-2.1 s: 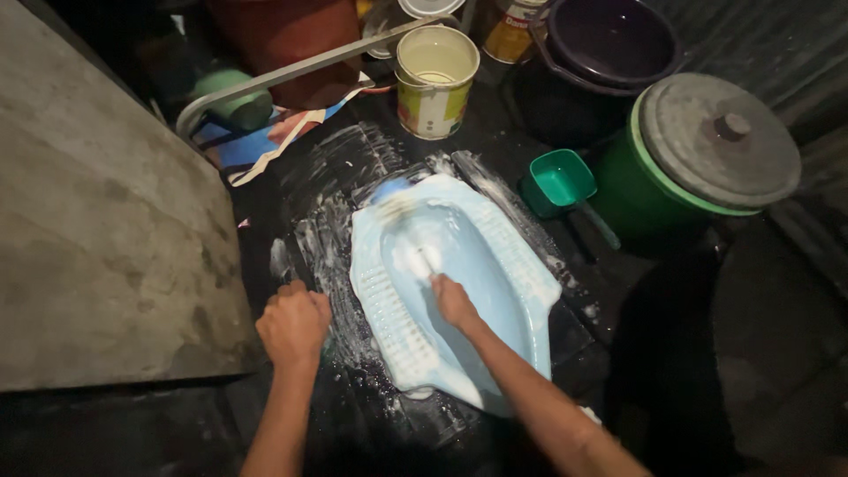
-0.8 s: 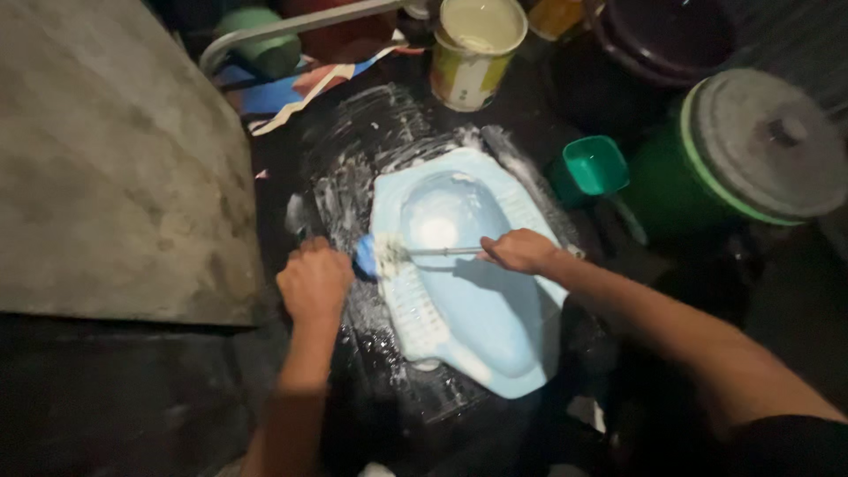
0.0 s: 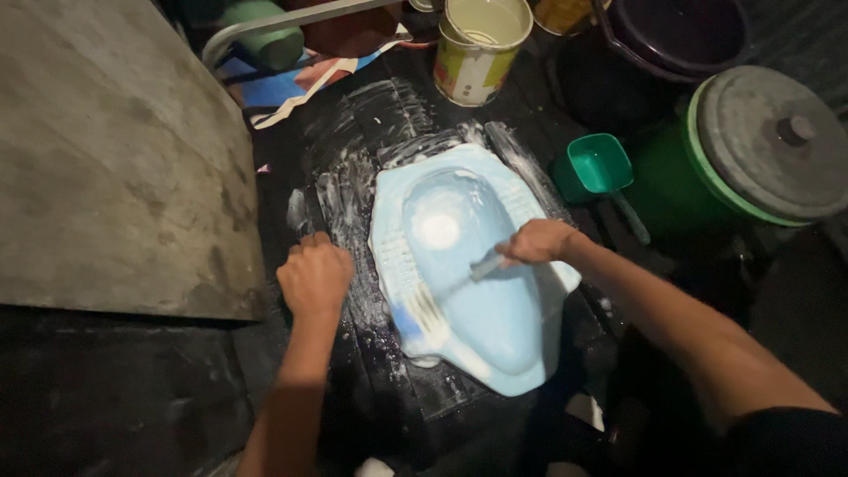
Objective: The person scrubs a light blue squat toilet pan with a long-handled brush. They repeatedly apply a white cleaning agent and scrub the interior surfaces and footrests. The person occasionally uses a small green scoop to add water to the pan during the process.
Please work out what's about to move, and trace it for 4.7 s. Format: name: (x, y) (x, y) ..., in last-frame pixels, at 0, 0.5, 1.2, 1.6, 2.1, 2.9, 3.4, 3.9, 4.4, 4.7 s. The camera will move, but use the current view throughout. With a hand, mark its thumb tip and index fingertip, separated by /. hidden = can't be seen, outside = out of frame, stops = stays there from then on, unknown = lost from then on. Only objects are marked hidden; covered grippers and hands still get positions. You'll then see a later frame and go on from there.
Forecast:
long-handled toilet brush with blue and white bristles: (457, 286) (450, 256) (424, 198) (412, 201) (486, 196) (481, 192) (488, 201) (459, 199) (429, 223) (441, 255)
left hand: (331, 247)/(322, 251) (331, 247)/(322, 252) (330, 246)/(320, 254) (334, 246)/(324, 254) (333, 247)/(324, 255) (333, 249)/(322, 255) (332, 247)/(323, 255) (331, 246)/(321, 257) (336, 249)/(322, 257) (359, 263)/(335, 263)
right hand: (500, 263)/(497, 249) (500, 235)/(514, 251) (463, 229)/(481, 234) (448, 232)/(461, 238) (484, 232)/(484, 250) (479, 231)/(478, 249) (480, 242)/(473, 261) (470, 234)/(473, 252) (472, 243)/(484, 239) (496, 287)/(477, 259)

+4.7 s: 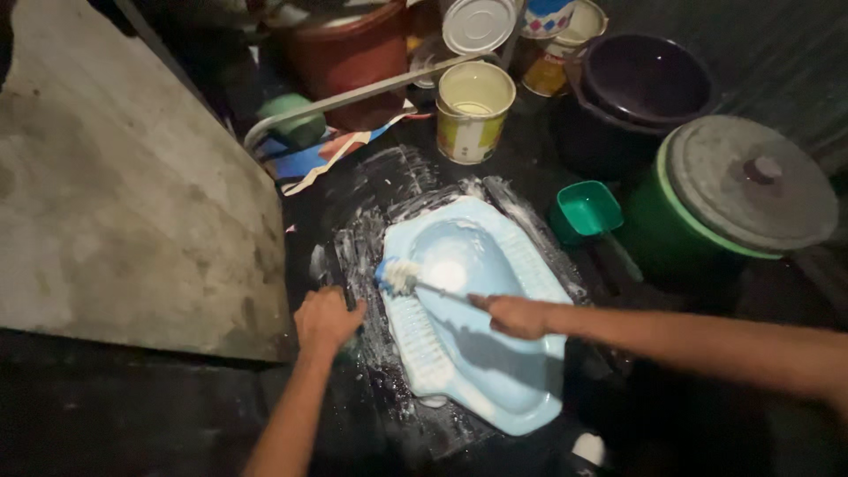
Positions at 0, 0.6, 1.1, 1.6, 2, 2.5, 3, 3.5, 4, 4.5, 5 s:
long-handled toilet brush with blue and white bristles: (437, 290) (403, 320) (412, 364) (386, 355) (378, 364) (373, 333) (431, 344) (427, 307) (422, 285) (431, 258) (431, 273)
left hand: (360, 300)/(340, 300) (415, 344)/(406, 351) (388, 380)/(372, 386) (362, 391)/(347, 397) (349, 395)/(333, 403) (352, 370)/(346, 374) (400, 372)/(403, 357) (413, 352)/(404, 348) (411, 303)/(407, 301) (426, 275)/(419, 283) (446, 305)/(433, 288)
right hand: (490, 318)/(471, 292) (479, 370)/(471, 353) (501, 267)/(498, 258) (503, 269)/(500, 256) (500, 273)/(496, 257) (507, 276)/(499, 260) (506, 275)/(497, 257) (510, 269)/(501, 251) (510, 269)/(498, 251) (512, 261)/(502, 243) (511, 250)/(503, 235)

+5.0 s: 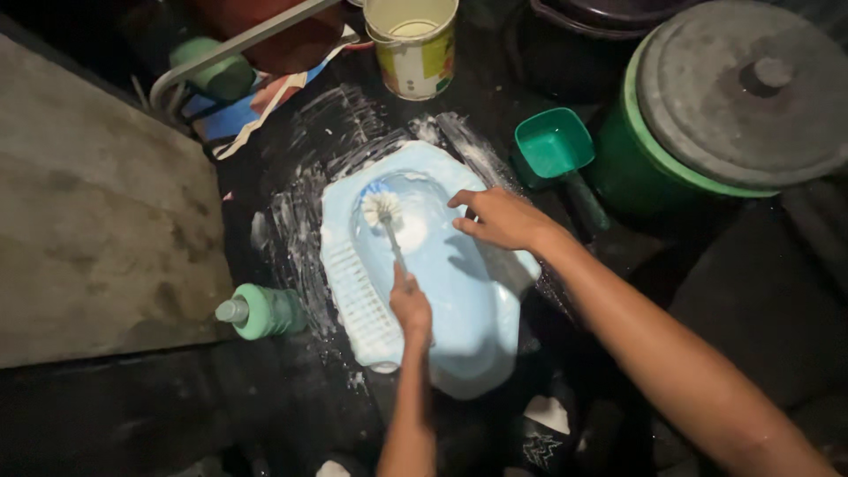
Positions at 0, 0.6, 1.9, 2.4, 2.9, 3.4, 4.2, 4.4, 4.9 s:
long-handled toilet brush with blue and white bristles: (394, 244) (417, 240) (376, 250) (386, 274) (430, 308) (446, 279) (356, 266) (411, 240) (398, 236)
left hand: (411, 277)/(398, 260) (422, 278)/(414, 260) (379, 286)/(378, 276) (409, 305)/(403, 292) (419, 342)/(427, 331) (449, 316)/(449, 307) (347, 291)/(343, 277) (405, 280)/(403, 262) (389, 272)/(390, 249)

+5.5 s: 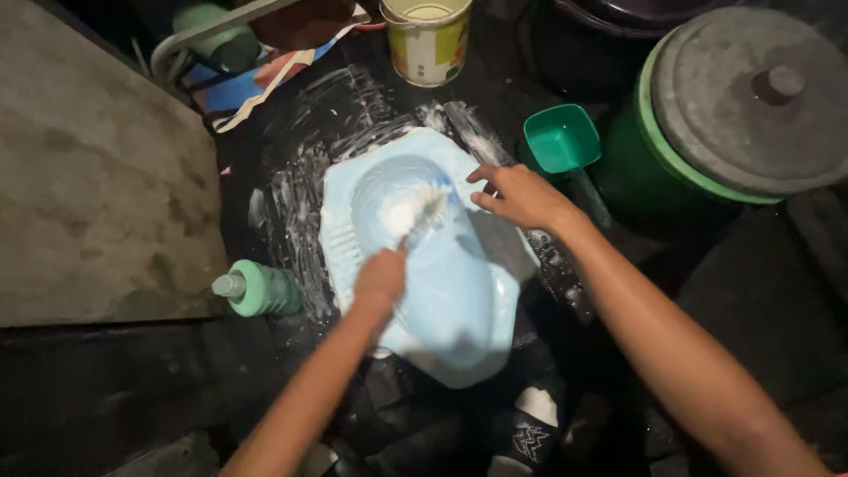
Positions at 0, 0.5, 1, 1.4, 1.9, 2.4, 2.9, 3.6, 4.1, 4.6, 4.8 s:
long-handled toilet brush with blue and white bristles: (415, 231) (411, 283) (426, 275) (439, 292) (435, 244) (443, 242) (485, 273) (476, 293) (431, 213) (395, 176) (456, 219)
left hand: (397, 248)/(394, 241) (383, 325)/(390, 297) (387, 312)/(402, 286) (400, 350)/(415, 306) (439, 290)/(429, 268) (442, 302)/(437, 291) (466, 324)/(465, 297) (402, 319)/(449, 297) (392, 247)/(405, 231) (382, 226)/(386, 202) (411, 247)/(426, 232)
right hand: (473, 196)/(471, 178) (471, 196)/(468, 176) (473, 188)/(472, 170) (457, 192)/(463, 143) (483, 137)/(477, 99) (500, 120)/(493, 99) (501, 113)/(491, 103) (498, 115)/(488, 103) stops

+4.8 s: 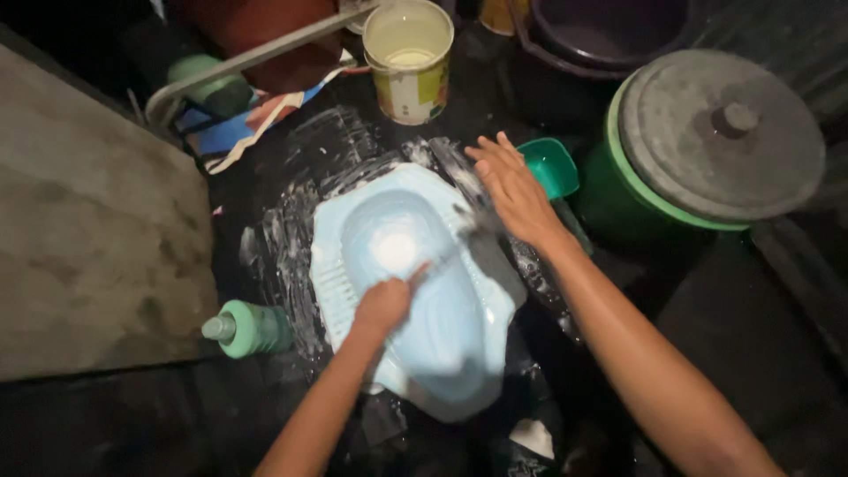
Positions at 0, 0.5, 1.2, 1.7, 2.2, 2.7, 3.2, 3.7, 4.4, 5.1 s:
long-handled toilet brush with blue and white bristles: (444, 254) (357, 215) (315, 239) (356, 248) (400, 226) (356, 239) (338, 251) (475, 279) (463, 315) (423, 249)
left hand: (400, 282)/(415, 267) (365, 268)/(357, 243) (329, 289)/(314, 262) (352, 296)/(339, 265) (397, 282)/(394, 246) (366, 292)/(353, 263) (363, 288)/(348, 273) (446, 307)/(456, 282) (388, 324)/(429, 300) (384, 302)/(409, 268)

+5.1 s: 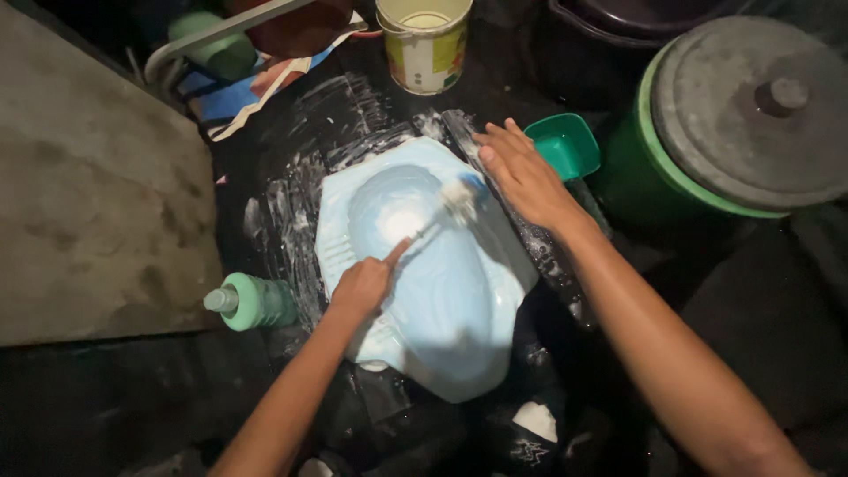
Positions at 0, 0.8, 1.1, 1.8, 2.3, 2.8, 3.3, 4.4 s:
long-handled toilet brush with blue and white bristles: (428, 228) (415, 249) (434, 268) (432, 209) (447, 221) (356, 198) (410, 193) (399, 226)
left hand: (387, 282)/(412, 247) (399, 309)/(399, 270) (397, 339)/(412, 297) (400, 273)/(412, 229) (393, 254)/(422, 220) (350, 264)/(348, 223) (436, 259)/(424, 243) (229, 209)/(220, 214)
right hand: (485, 151)/(477, 138) (484, 146)/(478, 132) (484, 145)/(480, 130) (485, 147)/(478, 133) (481, 147)/(476, 131) (483, 150)/(475, 137) (430, 238)/(441, 248) (449, 228)/(451, 223)

